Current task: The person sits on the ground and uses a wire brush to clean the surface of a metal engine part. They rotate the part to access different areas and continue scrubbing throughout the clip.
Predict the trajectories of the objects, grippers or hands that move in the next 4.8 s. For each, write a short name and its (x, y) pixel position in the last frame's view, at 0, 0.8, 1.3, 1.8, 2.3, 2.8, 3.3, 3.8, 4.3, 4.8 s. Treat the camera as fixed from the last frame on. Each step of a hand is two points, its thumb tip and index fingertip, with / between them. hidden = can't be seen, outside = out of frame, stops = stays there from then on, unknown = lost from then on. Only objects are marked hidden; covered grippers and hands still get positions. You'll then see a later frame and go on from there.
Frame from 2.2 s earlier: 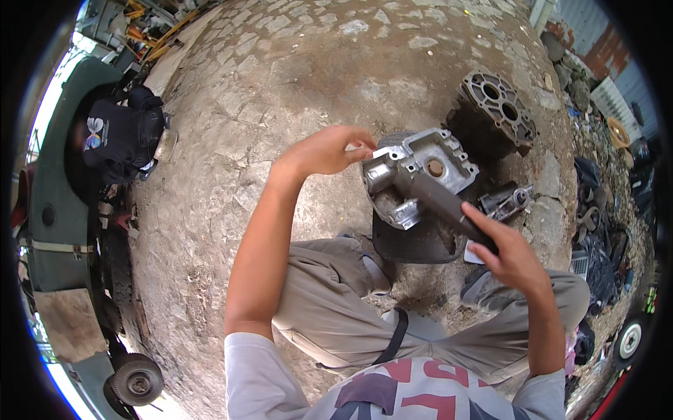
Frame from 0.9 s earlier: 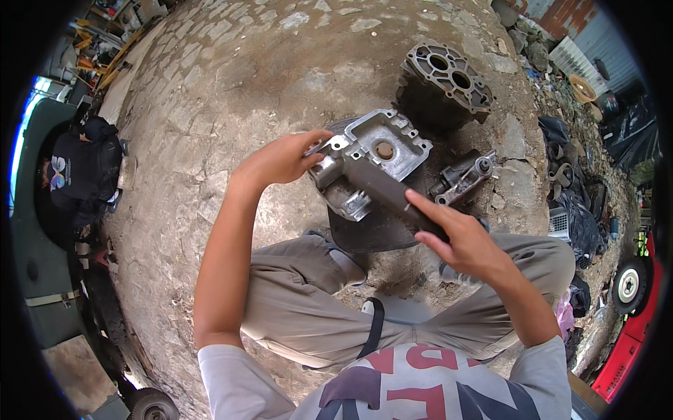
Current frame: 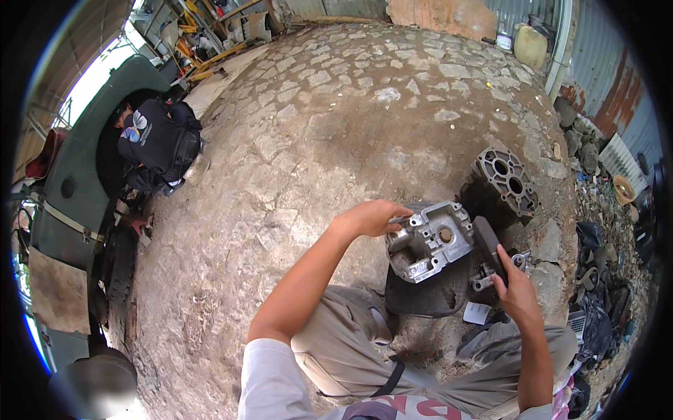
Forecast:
dark-handled wire brush: (491, 250) (471, 261) (482, 254) (477, 253) (472, 259) (484, 253) (487, 251) (478, 255) (455, 268) (440, 275)
right hand: (490, 282)/(497, 247) (474, 297)/(479, 259) (478, 286)/(486, 250) (479, 287)/(486, 251) (476, 292)/(483, 255) (484, 284)/(491, 248) (484, 283)/(492, 247) (479, 289)/(486, 252) (465, 302)/(468, 263) (457, 309)/(457, 270)

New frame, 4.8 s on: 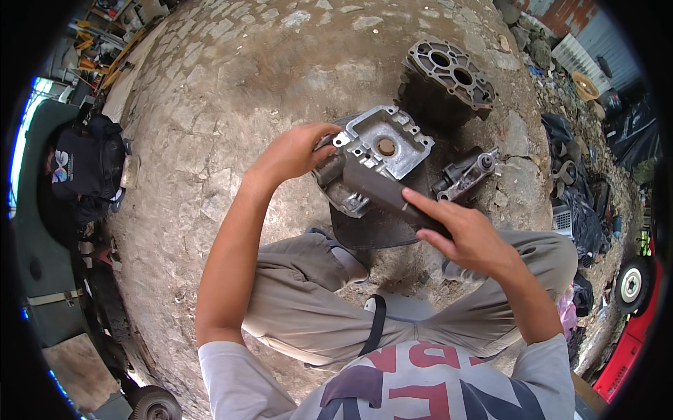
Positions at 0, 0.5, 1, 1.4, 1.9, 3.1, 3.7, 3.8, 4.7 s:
dark-handled wire brush: (391, 195) (396, 205) (419, 178) (449, 151) (449, 151) (457, 154) (457, 150) (439, 162) (392, 190)
right hand: (425, 232)/(412, 185) (425, 239)/(414, 191) (438, 218)/(433, 169) (454, 187)/(454, 144) (454, 189)/(453, 146) (463, 190)/(464, 147) (459, 187)/(460, 144) (450, 199)/(448, 153) (418, 227)/(409, 180)

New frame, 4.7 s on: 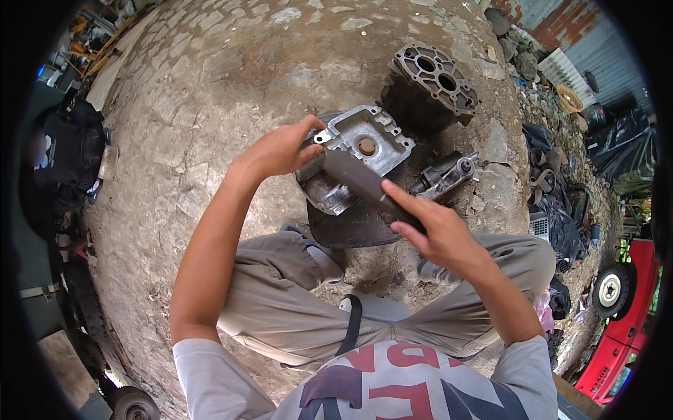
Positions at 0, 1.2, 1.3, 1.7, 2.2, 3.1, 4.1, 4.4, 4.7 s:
dark-handled wire brush: (372, 189) (374, 191) (412, 162) (359, 214) (391, 173) (425, 154) (397, 173) (402, 176) (399, 183)
right hand: (396, 227)/(389, 180) (397, 227)/(390, 179) (419, 200)/(419, 155) (391, 246)/(376, 197) (406, 212)/(404, 167) (427, 188)/(431, 149) (411, 208)/(412, 163) (419, 211)/(418, 165) (418, 221)/(413, 174)

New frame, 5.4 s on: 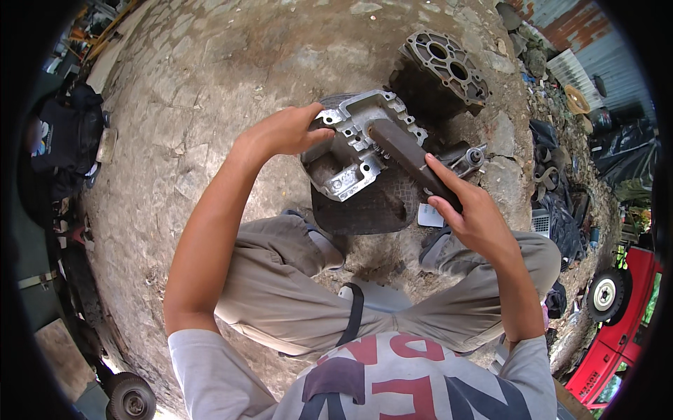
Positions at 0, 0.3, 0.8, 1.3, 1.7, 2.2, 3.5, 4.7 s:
dark-handled wire brush: (414, 164) (408, 174) (417, 163) (425, 158) (412, 165) (408, 168) (385, 193) (358, 205)
left hand: (330, 133)/(319, 118) (332, 135)/(322, 114) (308, 140)/(305, 127) (297, 142)/(289, 135) (302, 135)/(285, 130) (327, 134)/(316, 120) (325, 130)/(316, 124) (329, 130)/(320, 117)
right hand: (427, 207)/(425, 159) (427, 214)/(423, 164) (433, 204)/(431, 157) (435, 198)/(435, 153) (429, 207)/(427, 158) (424, 210)/(423, 162) (413, 226)/(409, 176) (395, 240)/(384, 188)

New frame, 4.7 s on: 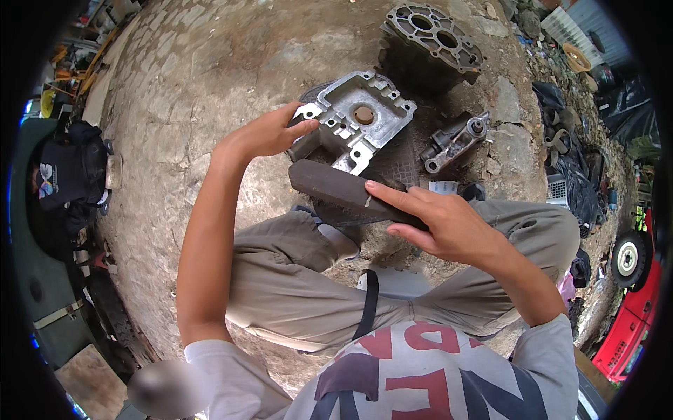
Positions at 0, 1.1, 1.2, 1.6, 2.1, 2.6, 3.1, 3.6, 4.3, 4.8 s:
dark-handled wire brush: (355, 194) (373, 163) (361, 181) (412, 121) (428, 114) (392, 148) (376, 189) (402, 153) (380, 180) (387, 163)
left hand: (318, 121)/(310, 110) (319, 126)/(308, 108) (318, 129)/(307, 107) (318, 132)/(307, 109) (317, 136)/(309, 107) (319, 134)/(309, 109) (313, 132)/(304, 106) (314, 133)/(305, 110) (312, 121)/(314, 101) (308, 119)/(313, 102)
right hand: (399, 226)/(379, 174) (402, 200)/(392, 147) (397, 212)/(381, 161) (426, 164)/(423, 115) (437, 154)/(433, 109) (418, 189)/(408, 137) (412, 216)/(393, 166) (429, 191)/(418, 140) (416, 213)/(398, 159) (423, 198)/(408, 145)

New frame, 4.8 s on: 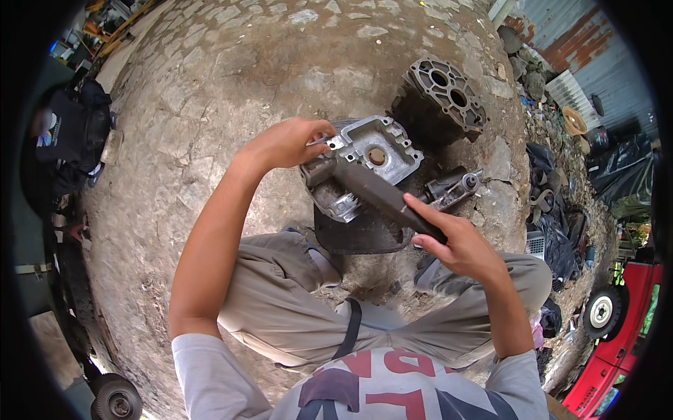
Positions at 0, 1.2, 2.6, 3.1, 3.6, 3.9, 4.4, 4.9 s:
dark-handled wire brush: (391, 202) (392, 192) (400, 184) (402, 187) (394, 186) (394, 188) (398, 195) (405, 192)
right hand: (417, 236)/(412, 188) (405, 230)/(408, 183) (410, 222)/(414, 176) (413, 224)/(416, 179) (408, 229)/(408, 180) (408, 229)/(406, 182) (410, 236)/(414, 184) (412, 235)/(416, 184)

